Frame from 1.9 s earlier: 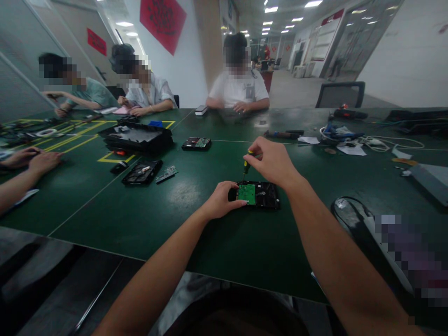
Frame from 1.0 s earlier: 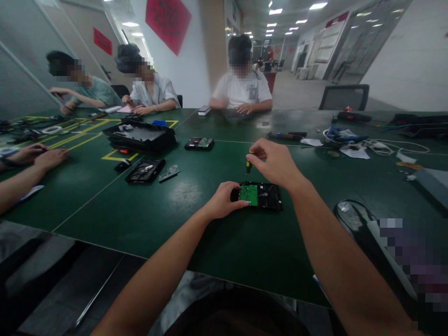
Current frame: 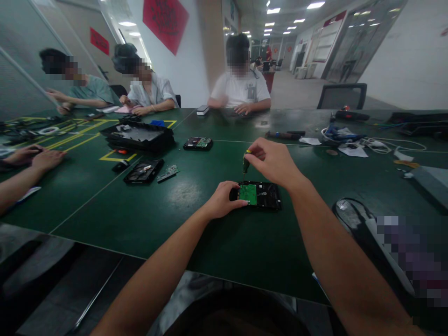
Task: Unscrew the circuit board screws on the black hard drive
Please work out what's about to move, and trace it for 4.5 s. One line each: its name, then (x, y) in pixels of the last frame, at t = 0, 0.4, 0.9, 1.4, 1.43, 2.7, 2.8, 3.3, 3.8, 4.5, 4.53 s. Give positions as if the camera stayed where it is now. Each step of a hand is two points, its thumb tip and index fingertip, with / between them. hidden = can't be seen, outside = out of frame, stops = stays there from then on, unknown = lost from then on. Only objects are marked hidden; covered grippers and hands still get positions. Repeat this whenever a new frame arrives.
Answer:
yellow and black screwdriver: (246, 165) (248, 165) (247, 166) (247, 165) (247, 165) (275, 158) (274, 172) (270, 171) (266, 161) stops
black hard drive with green circuit board: (255, 195) (256, 194) (255, 194) (256, 194) (256, 194) (258, 187) (258, 187) (258, 188) (255, 177) stops
left hand: (246, 203)/(242, 187) (246, 203)/(241, 188) (246, 203)/(241, 187) (248, 201)/(242, 186) (248, 200)/(242, 186) (248, 195)/(244, 181) (248, 194)/(245, 180) (250, 198)/(247, 174) (248, 190)/(248, 167) stops
right hand: (247, 156)/(250, 154) (248, 157)/(251, 153) (249, 159)/(251, 152) (247, 160)/(251, 152) (247, 160)/(251, 152) (265, 161)/(270, 158) (266, 176)/(271, 172) (263, 173)/(269, 178) (258, 162)/(263, 168) stops

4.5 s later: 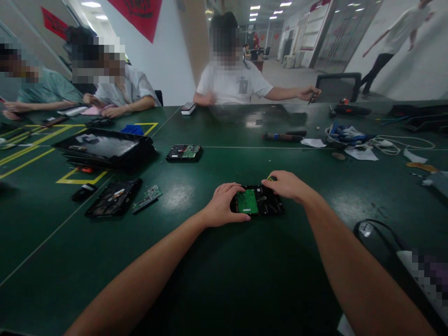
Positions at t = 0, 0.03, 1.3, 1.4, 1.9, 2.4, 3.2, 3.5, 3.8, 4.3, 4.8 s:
yellow and black screwdriver: (271, 178) (271, 178) (282, 163) (283, 156) (255, 170) (251, 172) (248, 172) (248, 173) (248, 172) (244, 175) (244, 177)
right hand: (262, 180)/(268, 185) (263, 180)/(268, 184) (270, 163)/(268, 157) (272, 157)/(270, 150) (248, 170)/(249, 164) (244, 174)/(245, 167) (243, 176)/(238, 163) (244, 175)/(239, 160) (244, 174)/(239, 160) (242, 172)/(235, 163) (240, 170)/(239, 169)

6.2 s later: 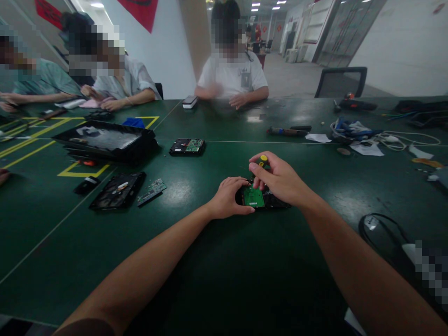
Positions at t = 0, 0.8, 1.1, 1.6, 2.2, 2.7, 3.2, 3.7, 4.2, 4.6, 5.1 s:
yellow and black screwdriver: (260, 166) (325, 112) (314, 177) (316, 191) (314, 192) (316, 193) (310, 191) (274, 198) (270, 201) stops
black hard drive with green circuit board: (262, 194) (263, 194) (263, 195) (263, 196) (260, 199) (261, 200) (262, 203) (257, 204) stops
left hand: (253, 211)/(252, 185) (252, 211)/(252, 185) (252, 212)/(251, 186) (253, 214)/(251, 187) (252, 219)/(248, 191) (253, 219)/(247, 190) (255, 222)/(247, 193) (258, 233)/(249, 195) (257, 229)/(249, 196) (258, 228)/(250, 198) (258, 225)/(250, 198)
right hand: (251, 163)/(249, 164) (310, 102)/(303, 110) (302, 179)/(303, 177) (306, 189)/(308, 190) (306, 192)/(308, 192) (307, 192)/(308, 192) (304, 195)/(305, 199) (265, 198)/(265, 198) (263, 200)/(262, 201) stops

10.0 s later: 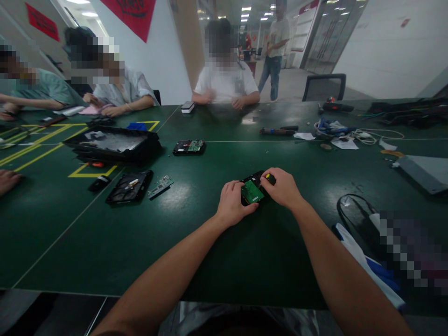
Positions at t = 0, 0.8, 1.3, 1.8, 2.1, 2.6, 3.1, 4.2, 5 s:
yellow and black screwdriver: (270, 178) (275, 143) (281, 135) (274, 149) (267, 157) (264, 161) stops
right hand: (263, 178)/(262, 178) (267, 143)/(264, 135) (273, 134)/(276, 120) (266, 150)/(266, 144) (266, 161)/(261, 155) (263, 163)/(258, 158) stops

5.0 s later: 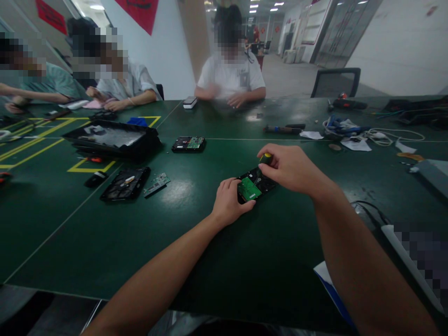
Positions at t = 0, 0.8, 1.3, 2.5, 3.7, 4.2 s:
yellow and black screwdriver: (265, 161) (257, 164) (257, 166) (256, 166) (260, 161) (263, 162)
right hand: (262, 165)/(258, 159) (255, 161)/(247, 156) (256, 161)/(255, 162) (257, 157)/(249, 158) (263, 150)/(256, 151) (258, 153)/(263, 149)

